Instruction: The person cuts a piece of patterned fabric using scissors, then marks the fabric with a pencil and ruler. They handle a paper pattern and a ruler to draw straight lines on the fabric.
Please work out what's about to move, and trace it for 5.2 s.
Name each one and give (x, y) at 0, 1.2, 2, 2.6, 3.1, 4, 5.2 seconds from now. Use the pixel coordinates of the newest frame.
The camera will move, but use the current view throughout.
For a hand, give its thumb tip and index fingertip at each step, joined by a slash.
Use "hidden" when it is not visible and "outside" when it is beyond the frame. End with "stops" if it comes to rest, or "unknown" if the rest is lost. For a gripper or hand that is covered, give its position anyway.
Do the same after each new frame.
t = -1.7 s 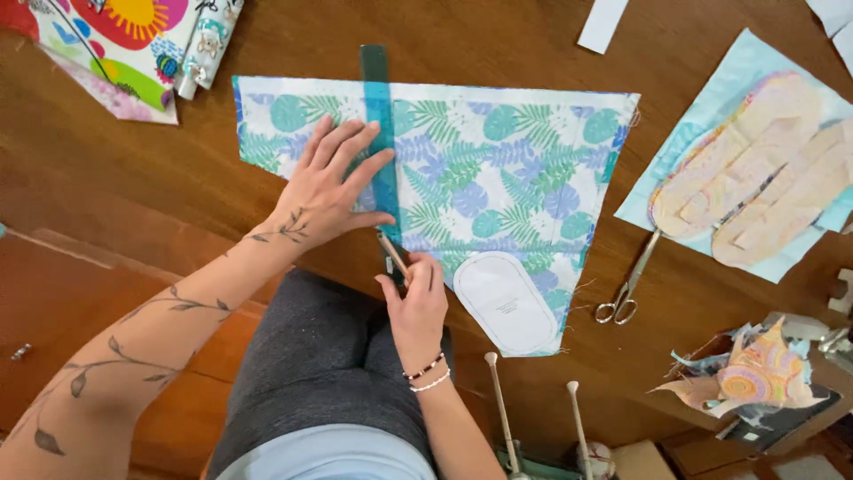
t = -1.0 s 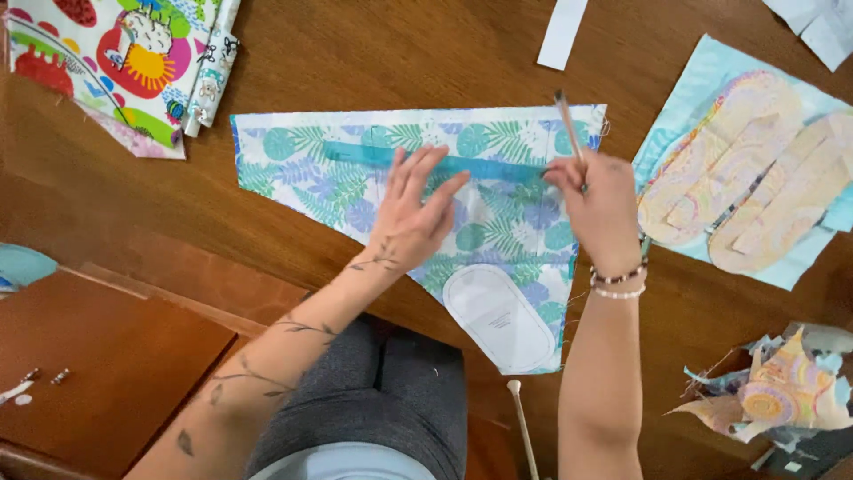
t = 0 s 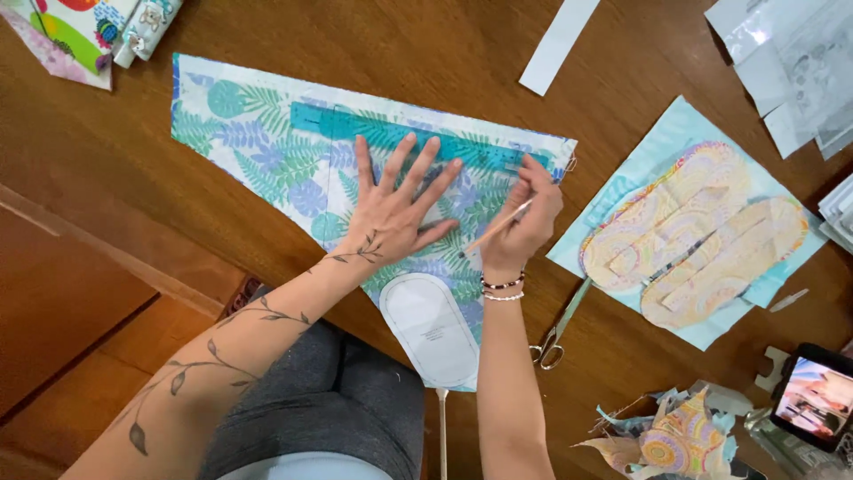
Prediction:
orange pencil: (498, 227) (497, 213) (508, 225) (521, 243) (578, 164) (413, 95) (542, 288)
right hand: (528, 184)/(522, 174) (516, 177)/(520, 163) (533, 184)/(541, 161) (546, 190)/(556, 165) (533, 144)/(558, 149) (375, 103)/(389, 100) (535, 283)/(504, 290)

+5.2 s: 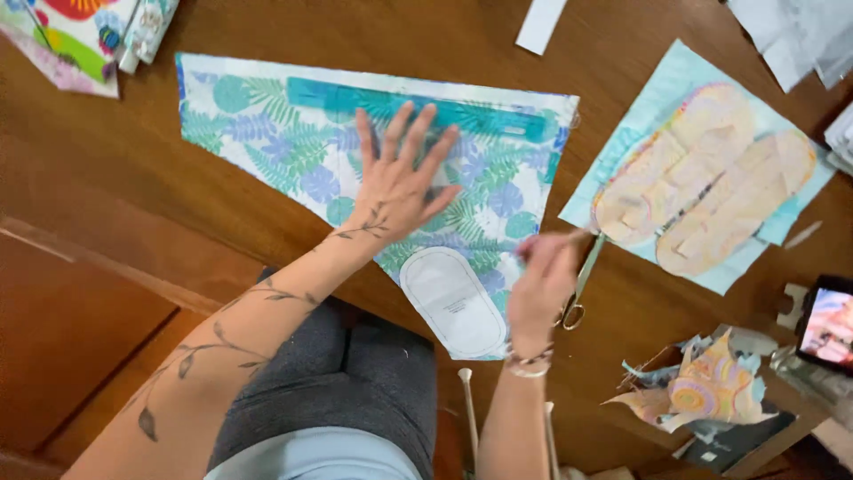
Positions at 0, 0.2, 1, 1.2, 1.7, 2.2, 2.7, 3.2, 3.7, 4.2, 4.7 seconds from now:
teal transparent ruler: (418, 109) (379, 110) (409, 205) (414, 206) (430, 243) (431, 237) stops
orange pencil: (560, 243) (510, 260) (527, 285) (510, 337) (503, 360) (504, 304) (498, 295) (498, 288) (501, 290) (502, 292) (507, 296)
left hand: (459, 183)/(459, 128) (420, 187)/(422, 130) (344, 233)/(384, 217) (360, 221)/(455, 209) (379, 250)/(470, 245) (378, 247)/(475, 242) stops
right hand: (553, 238)/(522, 250) (469, 269)/(483, 291) (476, 275)/(490, 292) (483, 334)/(471, 314) (483, 343)/(472, 322) (500, 267)/(500, 268) stops

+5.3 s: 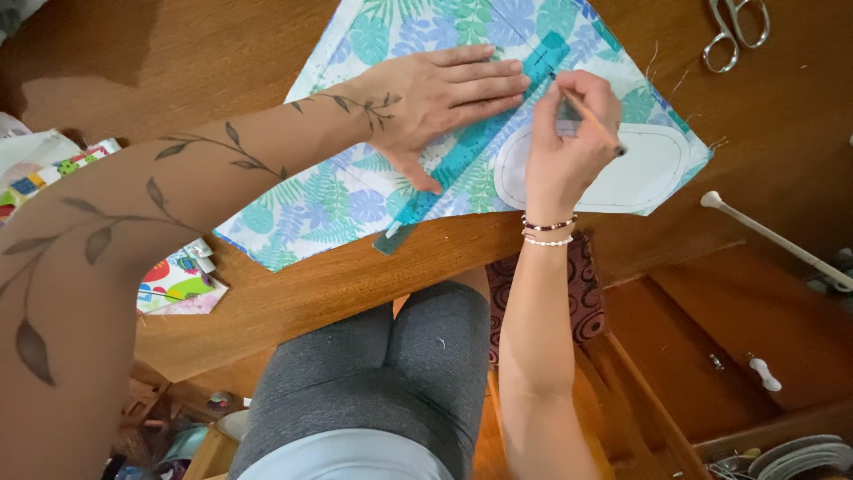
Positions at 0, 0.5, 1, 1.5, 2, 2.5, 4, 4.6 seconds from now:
teal transparent ruler: (471, 143) (471, 141) (470, 142) (465, 142) (457, 126) (473, 92) (448, 8) (462, 53)
orange pencil: (586, 112) (467, 253) (494, 214) (617, 115) (642, 186) (755, 110) (540, 30) (537, 46)
left hand: (438, 203)/(522, 100) (438, 208)/(524, 98) (435, 207)/(521, 99) (433, 205)/(519, 98) (429, 154)/(457, 98) (448, 142)/(439, 118) (457, 208)/(454, 185) (447, 204)/(441, 188)
right hand: (560, 88)/(556, 82) (436, 212)/(434, 215) (459, 180)/(456, 182) (567, 89)/(566, 88) (600, 145)/(605, 144) (692, 89)/(694, 86) (518, 52)/(515, 38) (531, 66)/(529, 63)

